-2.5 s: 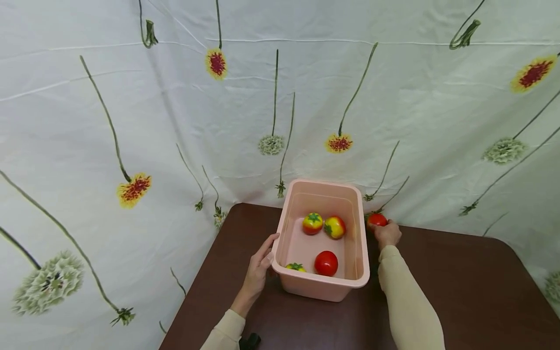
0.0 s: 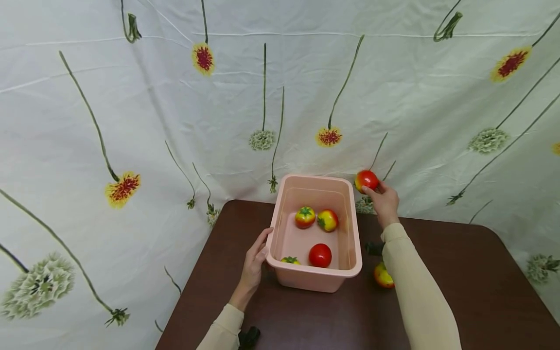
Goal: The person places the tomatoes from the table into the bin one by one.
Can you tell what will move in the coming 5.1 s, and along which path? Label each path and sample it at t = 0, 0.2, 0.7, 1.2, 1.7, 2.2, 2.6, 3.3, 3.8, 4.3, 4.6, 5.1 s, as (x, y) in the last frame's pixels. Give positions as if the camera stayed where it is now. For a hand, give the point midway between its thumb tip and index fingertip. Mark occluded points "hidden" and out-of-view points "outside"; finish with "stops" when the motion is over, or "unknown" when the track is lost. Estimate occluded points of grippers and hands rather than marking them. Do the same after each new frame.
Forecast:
red and yellow tomato: (367, 182) (359, 179) (342, 179) (336, 179) (330, 182) (308, 217) (296, 246) stops
right hand: (358, 182) (351, 179) (335, 179) (329, 179) (324, 182) (319, 187) (324, 188) (344, 189) (361, 219) (377, 253) (377, 264) (381, 273)

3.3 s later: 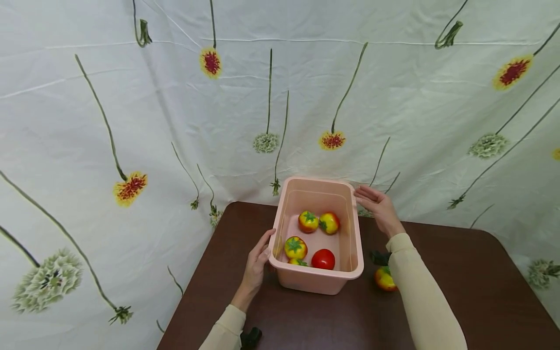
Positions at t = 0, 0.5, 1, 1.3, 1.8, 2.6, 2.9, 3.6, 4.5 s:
red and yellow tomato: (386, 279) (386, 279) (386, 279) (386, 279) (390, 280) (390, 245) (393, 230) (385, 217) (367, 202)
right hand: (347, 192) (362, 221) (379, 256) (379, 266) (382, 275) (381, 244) (385, 228) (379, 215) (359, 201)

